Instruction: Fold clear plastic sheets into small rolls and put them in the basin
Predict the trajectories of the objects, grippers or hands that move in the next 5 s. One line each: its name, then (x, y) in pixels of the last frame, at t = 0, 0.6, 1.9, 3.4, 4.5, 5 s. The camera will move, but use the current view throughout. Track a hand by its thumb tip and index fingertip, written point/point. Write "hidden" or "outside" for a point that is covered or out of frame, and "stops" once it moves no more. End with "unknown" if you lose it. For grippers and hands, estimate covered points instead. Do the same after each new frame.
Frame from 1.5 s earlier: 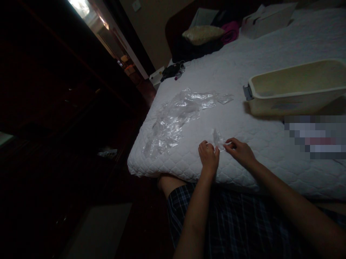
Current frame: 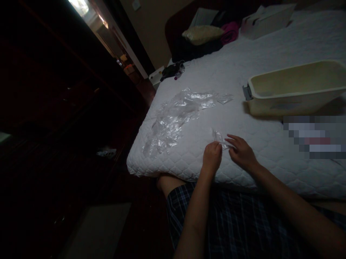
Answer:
left hand: (221, 149)/(222, 146) (222, 151)/(220, 143) (213, 140)/(211, 142) (214, 141)/(211, 141) (220, 144)/(216, 143) (221, 144)/(216, 142)
right hand: (230, 148)/(224, 140) (230, 145)/(225, 142) (230, 155)/(222, 152) (225, 150)/(225, 151) (220, 143)/(220, 140) (221, 141)/(222, 142)

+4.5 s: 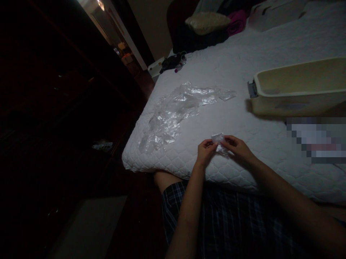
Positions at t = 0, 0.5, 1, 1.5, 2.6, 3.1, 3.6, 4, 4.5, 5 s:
small folded clear plastic sheet: (220, 143) (222, 143) (229, 141) (295, 83) (265, 95) (266, 94) (265, 97) (260, 100) (267, 97) (275, 93)
left hand: (219, 144)/(215, 141) (220, 144)/(215, 140) (225, 146)/(220, 145) (220, 134)/(221, 138) (218, 134)/(219, 138) (218, 134)/(220, 138) (218, 134)/(219, 138) (218, 135)/(220, 138) (218, 135)/(220, 138) (215, 136)/(217, 139)
right hand: (220, 143)/(220, 139) (221, 140)/(222, 141) (228, 136)/(227, 139) (295, 76)/(308, 70) (264, 94)/(263, 95) (264, 92)/(260, 95) (261, 94)/(259, 100) (261, 103)/(259, 104) unknown

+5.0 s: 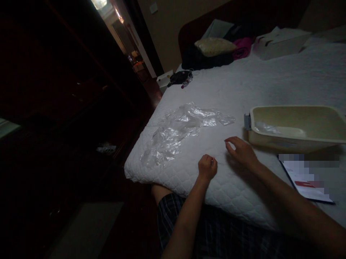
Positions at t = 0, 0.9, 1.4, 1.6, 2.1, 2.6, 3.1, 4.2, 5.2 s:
crinkled clear plastic sheet: hidden (157, 156) (193, 162) (210, 168) (213, 166) (214, 170) (209, 169) (223, 178) (220, 181)
left hand: (212, 159)/(213, 163) (161, 161)/(163, 157) (197, 158)/(195, 159) (213, 161)/(209, 165) (216, 166)/(211, 164) (205, 163)/(205, 162) (202, 160)/(202, 162) (199, 160)/(206, 162) (207, 164)/(207, 163)
right hand: (226, 144)/(222, 142) (212, 163)/(212, 157) (214, 163)/(215, 154) (215, 165)/(223, 152) (221, 164)/(218, 158) (232, 164)/(228, 158) (217, 169)/(215, 162) (228, 152)/(228, 153) (232, 167)/(232, 160)

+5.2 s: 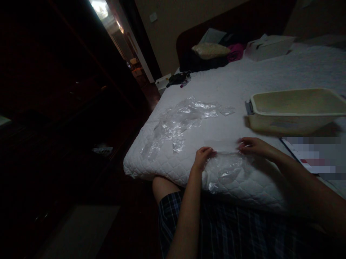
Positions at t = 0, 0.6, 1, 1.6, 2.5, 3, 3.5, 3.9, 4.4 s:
crinkled clear plastic sheet: (226, 165) (227, 157) (231, 130) (227, 152) (220, 153) (222, 158) (223, 156) (220, 153) (225, 155)
left hand: (212, 148)/(212, 150) (214, 143)/(214, 147) (212, 125)/(211, 127) (212, 130)/(212, 137) (208, 147)/(209, 142) (208, 148)/(208, 141) (208, 148)/(207, 141) (207, 146)/(205, 139) unknown
right hand: (238, 149)/(237, 145) (237, 137)/(239, 138) (250, 116)/(253, 117) (241, 123)/(241, 123) (230, 132)/(233, 133) (206, 145)/(205, 138) (230, 146)/(229, 134) (225, 148)/(219, 138) (244, 194)/(234, 177)

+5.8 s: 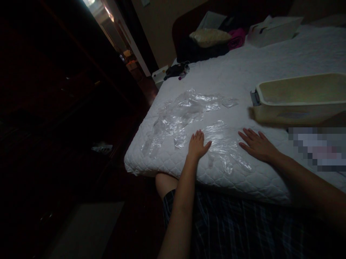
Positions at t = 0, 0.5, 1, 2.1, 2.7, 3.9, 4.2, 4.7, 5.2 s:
crinkled clear plastic sheet: (226, 147) (226, 146) (227, 141) (226, 144) (225, 142) (228, 141) (229, 140) (228, 142) (230, 143)
left hand: (210, 142)/(204, 133) (212, 152)/(212, 145) (211, 151)/(212, 143) (207, 157)/(212, 154) (208, 156)/(213, 150) (217, 165)/(217, 158) (217, 165)/(217, 157) stops
right hand: (240, 144)/(238, 133) (242, 143)/(241, 133) (227, 157)/(219, 153) (215, 162)/(210, 160) (218, 145)/(217, 142) (221, 161)/(215, 150) (224, 164)/(217, 149) (232, 160)/(223, 150) (242, 172)/(228, 168)

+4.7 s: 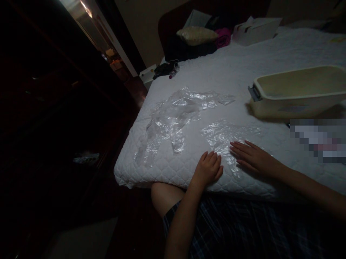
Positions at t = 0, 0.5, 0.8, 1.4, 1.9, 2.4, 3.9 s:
crinkled clear plastic sheet: (232, 142) (234, 143) (234, 142) (231, 137) (229, 135) (230, 135) (235, 140)
right hand: (238, 161)/(227, 151) (251, 174)/(236, 172) (250, 170)/(236, 168) (230, 150)/(223, 149) (221, 145)/(217, 142) (220, 146)/(217, 145) (258, 160)/(245, 155)

